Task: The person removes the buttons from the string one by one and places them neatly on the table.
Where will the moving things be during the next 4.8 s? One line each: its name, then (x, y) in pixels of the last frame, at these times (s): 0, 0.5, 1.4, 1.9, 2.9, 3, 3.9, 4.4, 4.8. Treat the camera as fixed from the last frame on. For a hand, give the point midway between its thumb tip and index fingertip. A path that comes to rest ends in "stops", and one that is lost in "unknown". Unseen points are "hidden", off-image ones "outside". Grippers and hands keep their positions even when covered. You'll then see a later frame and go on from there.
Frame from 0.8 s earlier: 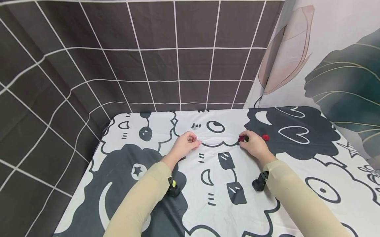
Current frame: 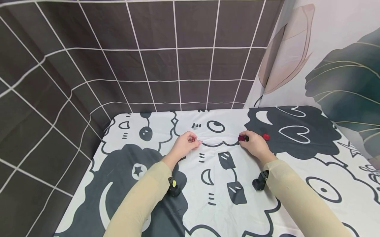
right hand: (243, 139) (243, 138) (234, 139) (230, 140) (221, 142) (220, 142) (212, 142) (208, 142) (206, 143)

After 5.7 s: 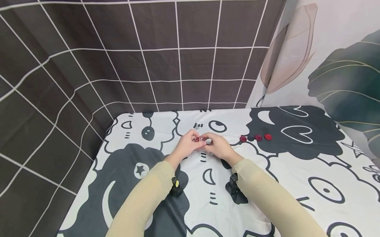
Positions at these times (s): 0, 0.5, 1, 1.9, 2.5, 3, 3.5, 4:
pale pink button: (200, 140) (201, 139) (206, 140) (212, 139) (218, 139) (222, 139) (225, 139) (229, 139)
right hand: (204, 142) (205, 142) (209, 142) (215, 140) (220, 141) (224, 141) (227, 141) (231, 141)

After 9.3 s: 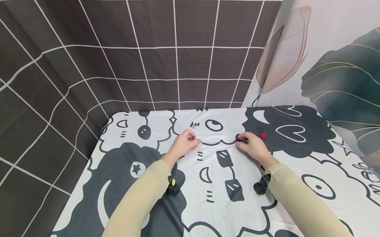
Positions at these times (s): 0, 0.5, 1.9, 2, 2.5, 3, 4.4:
right hand: (240, 141) (234, 140) (212, 143) (211, 143) (208, 143) (203, 142) (200, 143)

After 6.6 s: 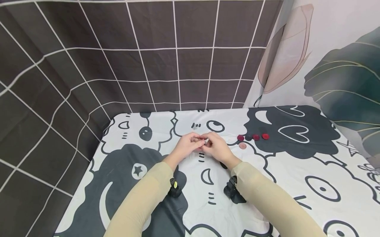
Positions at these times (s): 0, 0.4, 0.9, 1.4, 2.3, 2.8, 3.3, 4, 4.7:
small dark button: hidden (205, 141) (207, 141) (210, 141) (218, 140) (224, 139) (230, 139) (239, 139) (247, 139)
right hand: (203, 142) (204, 142) (207, 142) (210, 141) (218, 140) (224, 140) (230, 139) (240, 138) (247, 139)

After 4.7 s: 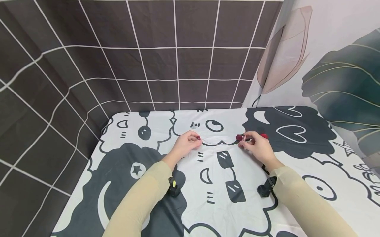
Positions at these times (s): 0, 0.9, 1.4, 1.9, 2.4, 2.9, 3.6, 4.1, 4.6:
small dark button: (246, 139) (250, 140) (252, 141) (253, 142) (255, 145) (255, 145) (255, 145) hidden hidden
right hand: (246, 139) (251, 141) (253, 143) (254, 143) (253, 145) (252, 146) (252, 143) (245, 141) (236, 139)

